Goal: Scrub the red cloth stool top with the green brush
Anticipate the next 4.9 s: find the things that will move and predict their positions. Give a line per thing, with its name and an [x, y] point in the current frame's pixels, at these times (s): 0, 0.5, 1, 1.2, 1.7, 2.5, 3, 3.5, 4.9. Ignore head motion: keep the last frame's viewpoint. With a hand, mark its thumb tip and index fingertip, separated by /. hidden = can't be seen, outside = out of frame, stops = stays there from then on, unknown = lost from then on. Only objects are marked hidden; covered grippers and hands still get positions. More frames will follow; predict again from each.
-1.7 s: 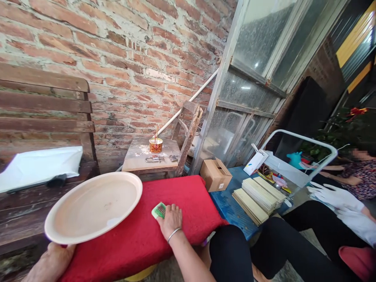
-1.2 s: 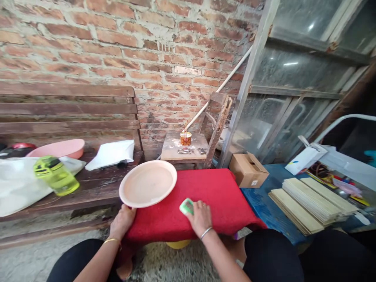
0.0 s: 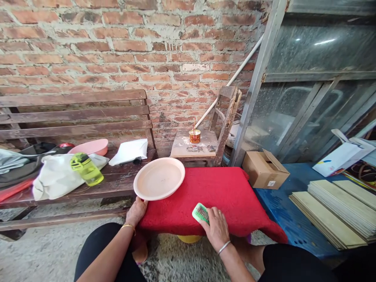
green scrub brush: [201, 214] [237, 204] [225, 195] [224, 197] [225, 180] [198, 198] [174, 218] [181, 211] [229, 187]
right hand: [205, 216]/[208, 210] [235, 207]/[241, 205] [224, 197]/[230, 196] [222, 198]/[228, 196] [225, 182]/[231, 182] [200, 201]/[202, 195] [177, 218]/[178, 210] [183, 210]/[184, 203] [227, 191]/[232, 187]

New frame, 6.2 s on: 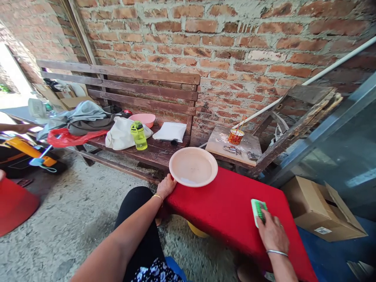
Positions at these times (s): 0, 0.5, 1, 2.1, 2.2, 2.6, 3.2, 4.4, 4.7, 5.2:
green scrub brush: [260, 212] [224, 211] [247, 220] [230, 180] [223, 178] [251, 180] [253, 201] [286, 243] [264, 243] [283, 261]
right hand: [258, 215]/[261, 211] [228, 217]/[227, 209] [248, 224]/[248, 217] [229, 182]/[231, 179] [224, 181]/[224, 178] [254, 183]/[255, 181] [253, 203]/[255, 201] [284, 245]/[291, 248] [263, 248]/[267, 245] [280, 264]/[289, 260]

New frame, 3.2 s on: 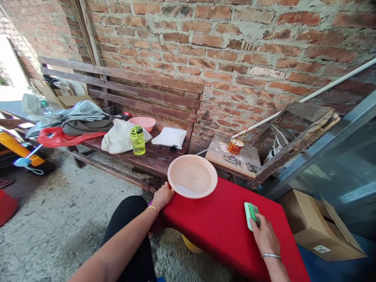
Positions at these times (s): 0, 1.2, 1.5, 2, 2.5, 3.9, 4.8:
green scrub brush: [253, 215] [286, 263] [265, 264] outside outside [219, 243] [229, 241]
right hand: [253, 217]/[254, 215] [285, 267]/[292, 270] [264, 270]/[268, 266] outside outside [215, 247]/[224, 237] [223, 240]/[234, 233]

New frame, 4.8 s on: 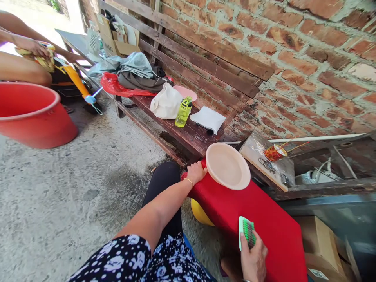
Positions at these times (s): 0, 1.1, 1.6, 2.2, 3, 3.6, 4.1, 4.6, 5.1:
green scrub brush: [247, 233] [281, 267] [254, 245] [267, 262] [288, 252] [271, 216] [248, 204] [294, 237] [281, 230]
right hand: [244, 231]/[251, 229] [280, 262]/[285, 265] [253, 248]/[257, 243] [265, 257]/[271, 258] [285, 249]/[296, 255] [271, 221]/[276, 219] [251, 211]/[253, 204] [296, 237]/[299, 237] [283, 236]/[286, 232]

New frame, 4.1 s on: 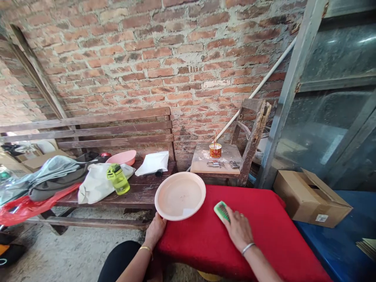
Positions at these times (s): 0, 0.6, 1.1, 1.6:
green scrub brush: [223, 212] [274, 205] [261, 209] [252, 211]
right hand: [227, 217]/[227, 208] [273, 205]/[277, 202] [264, 214]/[265, 207] [256, 215]/[256, 206]

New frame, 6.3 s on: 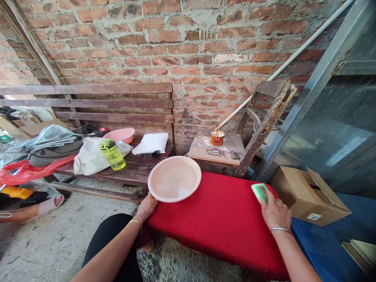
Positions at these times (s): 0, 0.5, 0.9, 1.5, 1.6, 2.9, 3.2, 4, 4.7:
green scrub brush: [261, 194] [229, 192] [259, 195] [225, 187] [253, 191] [278, 195] [239, 194] [237, 191] [201, 215]
right hand: [262, 198]/[267, 193] [231, 198]/[231, 190] [260, 196]/[264, 192] [226, 192]/[228, 185] [253, 193]/[259, 189] [277, 194]/[284, 194] [240, 196]/[245, 191] [237, 195]/[243, 190] [205, 220]/[207, 209]

